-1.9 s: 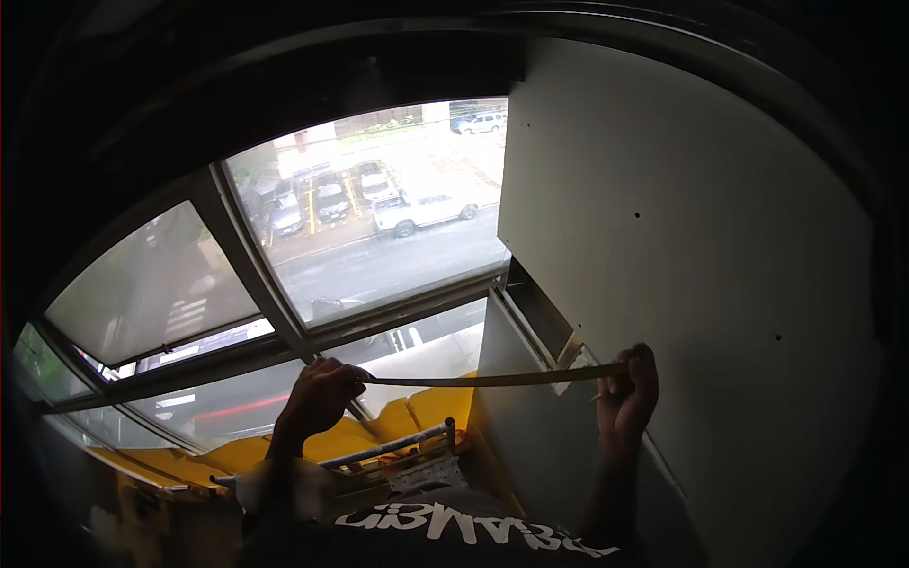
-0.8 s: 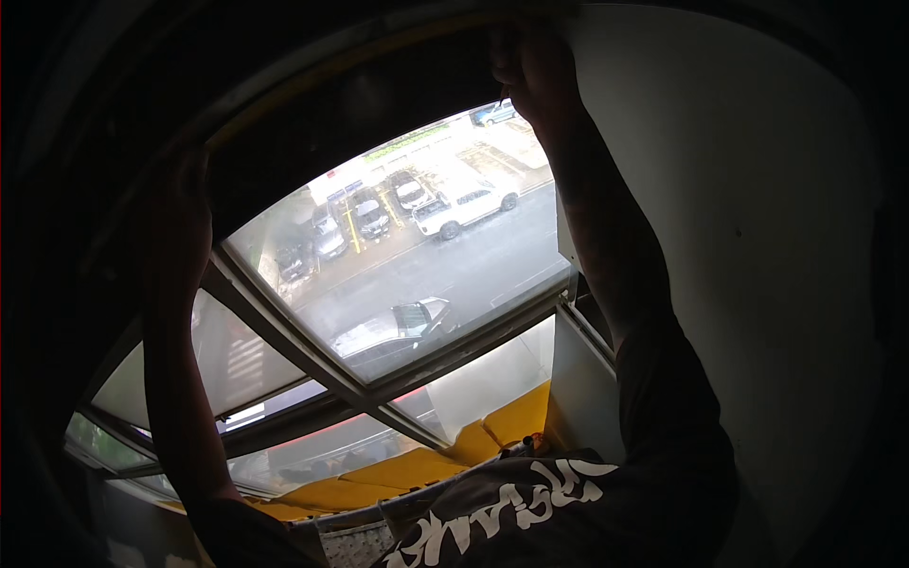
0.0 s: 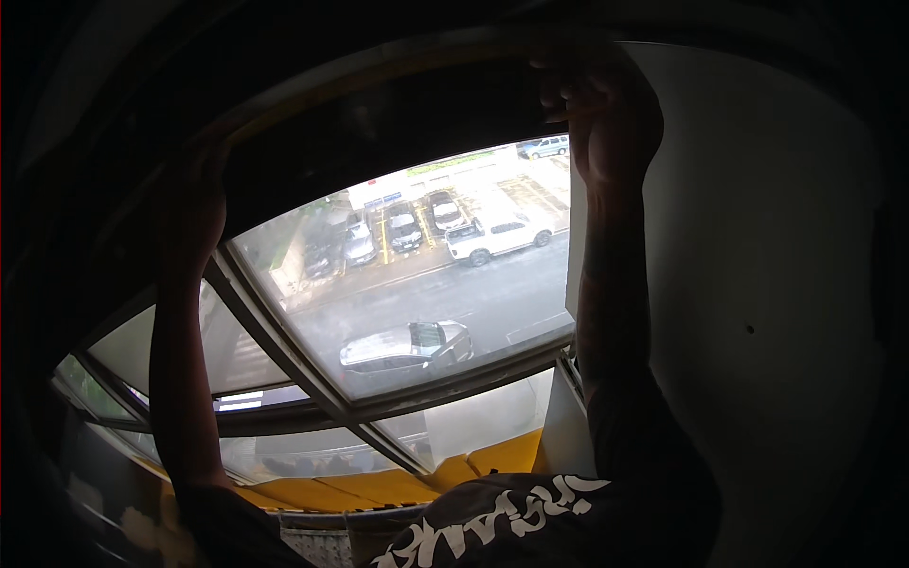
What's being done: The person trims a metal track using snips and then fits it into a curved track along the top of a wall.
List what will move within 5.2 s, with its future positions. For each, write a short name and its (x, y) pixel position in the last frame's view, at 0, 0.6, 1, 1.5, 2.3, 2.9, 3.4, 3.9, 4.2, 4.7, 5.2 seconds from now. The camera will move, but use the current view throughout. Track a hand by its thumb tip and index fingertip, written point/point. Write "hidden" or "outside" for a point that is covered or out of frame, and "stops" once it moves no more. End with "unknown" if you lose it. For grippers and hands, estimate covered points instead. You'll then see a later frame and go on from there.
yellow tape measure: (362, 77) (352, 80) (358, 78) (366, 79) (356, 83) (373, 129) (273, 430) outside outside outside outside
pencil: (567, 115) (556, 48) hidden hidden hidden hidden hidden hidden hidden outside hidden
left hand: (218, 150)/(217, 135) (221, 151)/(216, 136) (225, 148)/(218, 131) (221, 153)/(215, 137) (216, 155)/(213, 139) (222, 199)/(228, 178) (312, 427)/(266, 400) outside/(358, 564) outside outside outside
right hand: (583, 58)/(550, 44) (519, 44)/(505, 32) (507, 47)/(504, 35) (500, 49)/(498, 34) (494, 55)/(496, 35) (551, 72)/(536, 50) (413, 208)/(403, 210) (362, 567)/(352, 565) outside outside (447, 565)/(439, 557)

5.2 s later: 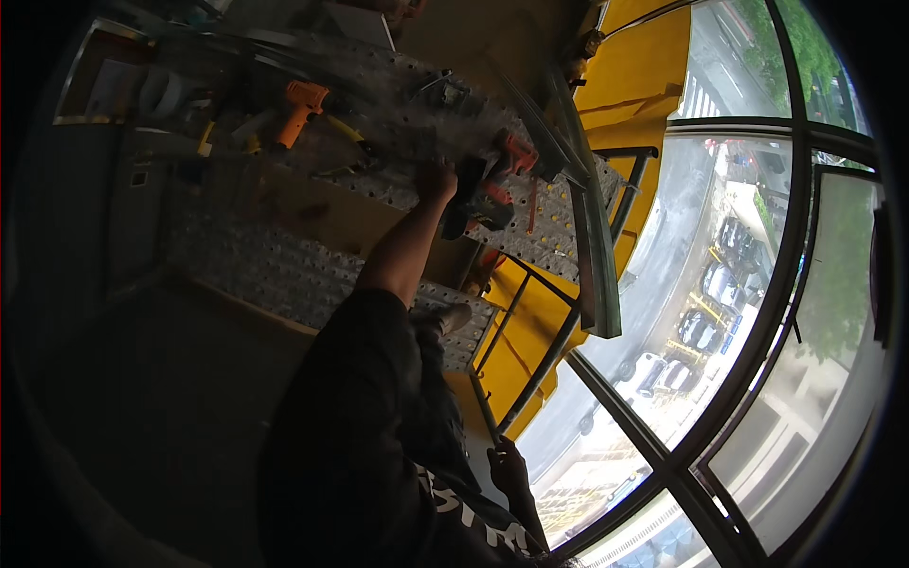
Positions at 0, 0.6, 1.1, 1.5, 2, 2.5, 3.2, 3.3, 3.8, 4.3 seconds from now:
small notched metal bracket: hidden hidden (460, 253) (480, 394) (513, 485) (493, 507) (467, 533) (459, 529) (460, 539) (464, 547)
left hand: (449, 164)/(441, 164) (418, 126)/(406, 129) (437, 231)/(434, 235) (484, 394)/(474, 382) (517, 483)/(528, 459) (532, 527)/(529, 523) (482, 527)/(479, 518) (472, 526)/(469, 511) (472, 523)/(476, 515) (474, 526)/(475, 520)
right hand: (490, 451)/(501, 437) (498, 441)/(506, 431) (502, 411)/(513, 393) (482, 424)/(506, 391) (498, 497)/(538, 470) (495, 538)/(535, 523) (445, 537)/(494, 528) (435, 535)/(487, 527) (430, 550)/(486, 549) outside/(499, 562)

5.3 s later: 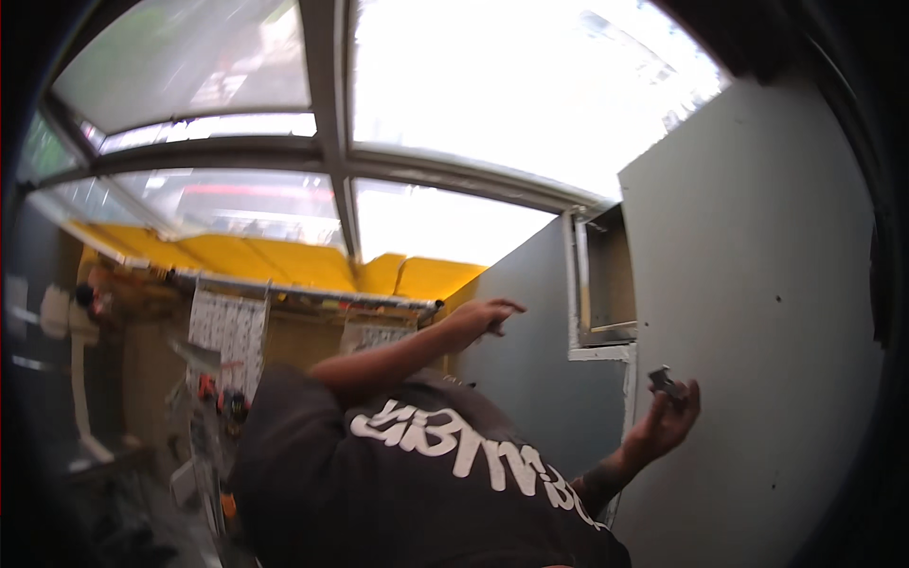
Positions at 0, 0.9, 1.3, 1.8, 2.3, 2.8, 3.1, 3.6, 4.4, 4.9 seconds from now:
small notched metal bracket: (666, 385) (648, 303) (580, 309) (538, 358) (543, 380) (536, 359) (540, 290) (546, 235) (557, 205) (605, 251)
left hand: (511, 312)/(520, 314) (482, 323)/(497, 317) (351, 318)/(358, 308) (322, 344)/(329, 332) (322, 353)/(330, 339) (356, 373)/(367, 365) (318, 392)/(333, 379) (254, 531)/(240, 547) (247, 338)/(224, 370) (459, 9)/(489, 29)
right hand: (663, 393)/(690, 380) (649, 314)/(678, 284) (581, 322)/(609, 279) (541, 372)/(568, 330) (545, 395)/(574, 354) (540, 367)/(567, 330) (544, 300)/(567, 260) (552, 242)/(571, 208) (557, 211)/(576, 177) (600, 257)/(638, 239)

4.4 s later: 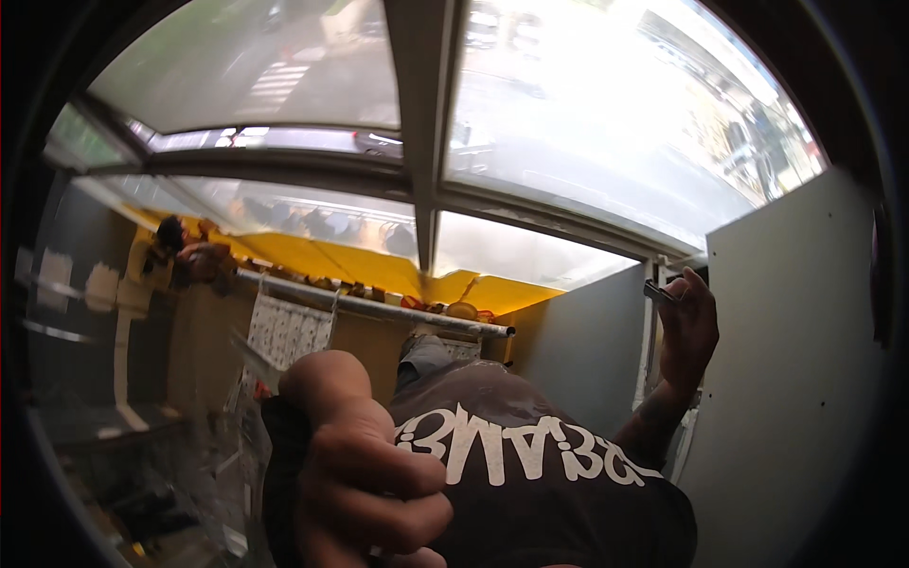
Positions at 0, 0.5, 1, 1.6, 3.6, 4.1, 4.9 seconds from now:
small notched metal bracket: (660, 293) (697, 351) (807, 478) (792, 502) hidden (768, 231) (583, 139)
left hand: (446, 551)/outside (636, 110)/(651, 126) (860, 226)/(865, 246) (834, 319)/(836, 324) (419, 346)/(412, 323) (384, 340)/(381, 318) outside
right hand: (659, 299)/(683, 266) (692, 358)/(727, 341) unknown

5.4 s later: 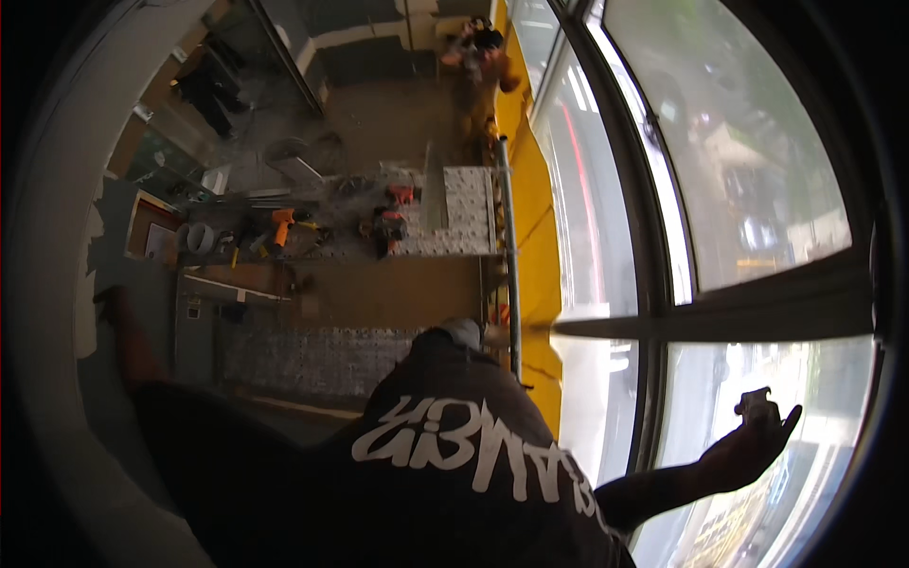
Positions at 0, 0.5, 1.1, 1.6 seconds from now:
small notched metal bracket: (757, 406) (722, 465) (710, 445) (705, 449)
left hand: (195, 274)/(179, 270) (415, 332)/(415, 332) (420, 324)/(417, 319) (413, 311)/(410, 310)
right hand: (768, 412)/(754, 411) (728, 474)/(747, 466) (721, 454)/(743, 446) (720, 460)/(734, 448)

